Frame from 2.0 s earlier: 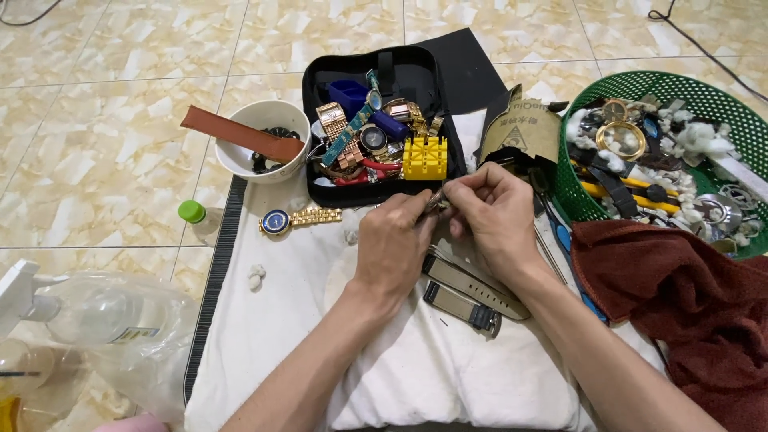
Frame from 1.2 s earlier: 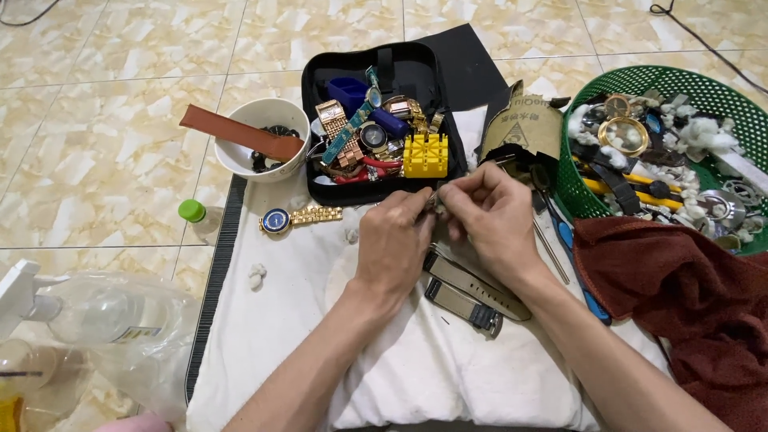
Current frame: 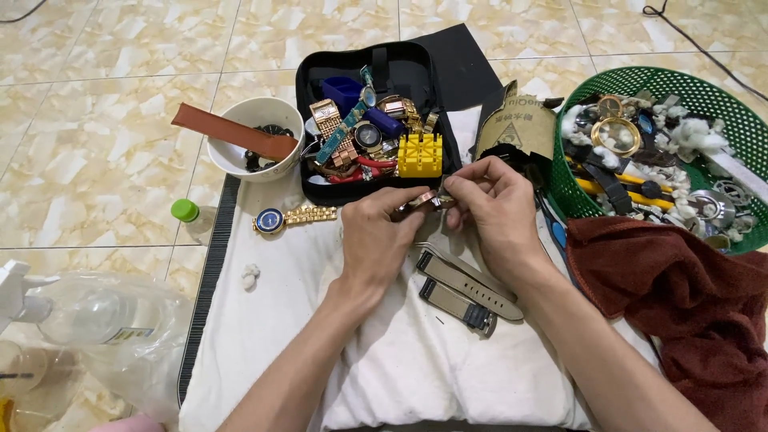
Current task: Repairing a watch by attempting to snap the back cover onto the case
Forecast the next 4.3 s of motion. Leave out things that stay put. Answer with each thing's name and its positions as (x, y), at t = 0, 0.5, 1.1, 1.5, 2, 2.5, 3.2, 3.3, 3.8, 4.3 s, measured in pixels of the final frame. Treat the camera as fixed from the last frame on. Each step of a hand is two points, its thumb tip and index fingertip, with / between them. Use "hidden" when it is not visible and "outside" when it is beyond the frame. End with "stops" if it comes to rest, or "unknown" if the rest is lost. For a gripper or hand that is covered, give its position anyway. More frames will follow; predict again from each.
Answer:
small dark grey back cover: (443, 187) (436, 194) (431, 195) (434, 194) (440, 187) (456, 178) (456, 176) (446, 187) (446, 192) (449, 196)
right hand: (444, 183)/(448, 180) (440, 186)/(443, 187) (437, 187)/(442, 188) (441, 181)/(447, 183) (451, 179)/(453, 177) (465, 168)/(470, 165) (451, 186)/(457, 165) (454, 185)/(458, 167) (452, 178)/(456, 170) (444, 181)/(449, 172)

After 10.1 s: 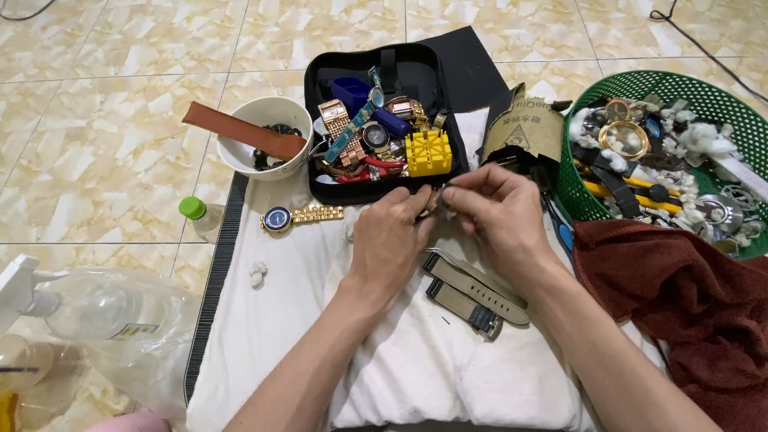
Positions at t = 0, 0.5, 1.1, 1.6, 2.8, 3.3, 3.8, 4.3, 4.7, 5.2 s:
small dark grey back cover: (442, 198) (439, 202) (442, 196) (437, 200) (426, 202) (424, 201) (426, 195) (431, 196) stops
right hand: (444, 195)/(450, 182) (442, 197)/(449, 186) (444, 190)/(449, 178) (441, 197)/(446, 183) (429, 204)/(435, 191) (428, 201)/(434, 189) (425, 199)/(432, 188) (438, 194)/(442, 185) (428, 205)/(433, 194) (430, 204)/(436, 193)

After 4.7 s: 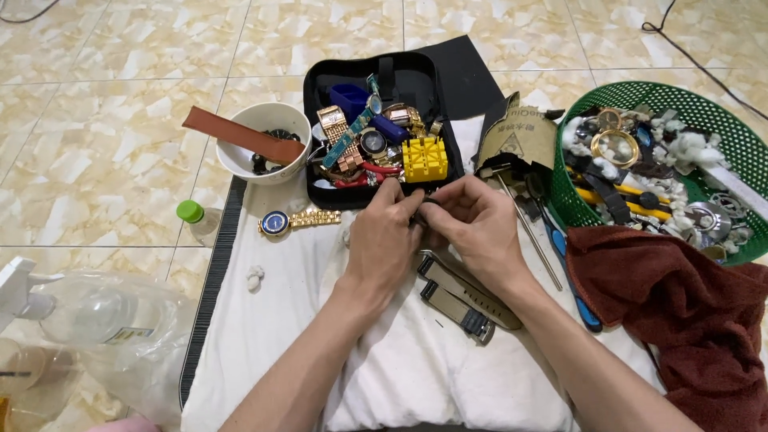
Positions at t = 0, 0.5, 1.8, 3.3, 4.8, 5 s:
small dark grey back cover: (425, 205) (426, 205) (424, 203) (427, 203) (442, 189) (434, 195)
right hand: (424, 210)/(430, 200) (426, 210)/(432, 198) (427, 207)/(432, 197) (430, 202)/(439, 195) (447, 185)/(451, 179) (435, 195)/(436, 185)

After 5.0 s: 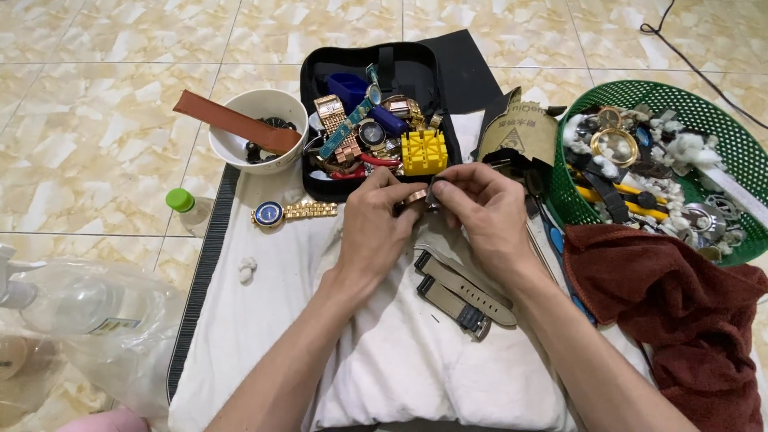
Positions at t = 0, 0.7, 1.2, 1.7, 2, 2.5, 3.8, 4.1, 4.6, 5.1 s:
right hand: (434, 189)/(436, 179) (434, 195)/(433, 184) (433, 191)/(432, 179) (443, 188)/(441, 177) (444, 187)/(443, 178) (437, 188)/(434, 175) (452, 206)/(444, 189) (469, 204)/(449, 187) (401, 209)/(432, 180) (409, 204)/(428, 194)

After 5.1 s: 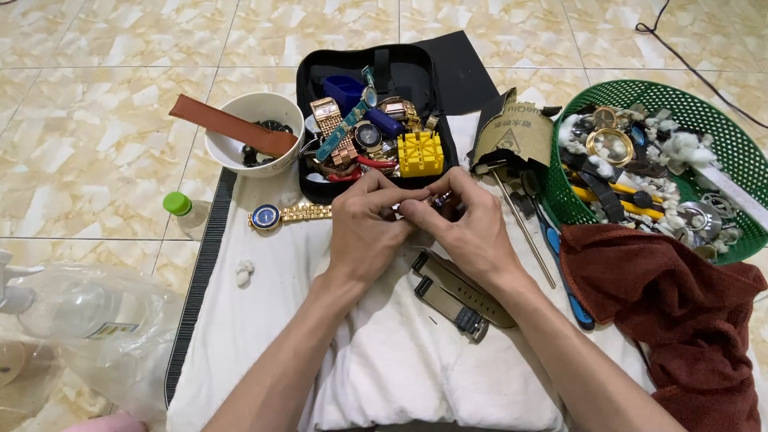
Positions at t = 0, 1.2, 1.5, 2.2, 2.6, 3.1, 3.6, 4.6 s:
rose-gold watch with metal band: (406, 208) (405, 205) (409, 203) (408, 207) (413, 204) (415, 201) (416, 193) (413, 189)
left hand: (419, 209)/(423, 187) (417, 207)/(419, 184) (415, 209)/(419, 182) (418, 212)/(422, 189) (413, 213)/(423, 184) (421, 211)/(421, 183) (434, 203)/(422, 180) (424, 189)/(414, 167)
right hand: (405, 206)/(424, 196) (417, 194)/(424, 172) (424, 189)/(423, 173) (416, 201)/(411, 184) (428, 194)/(416, 177) (439, 191)/(438, 164) (450, 181)/(439, 173) (440, 189)/(431, 186)

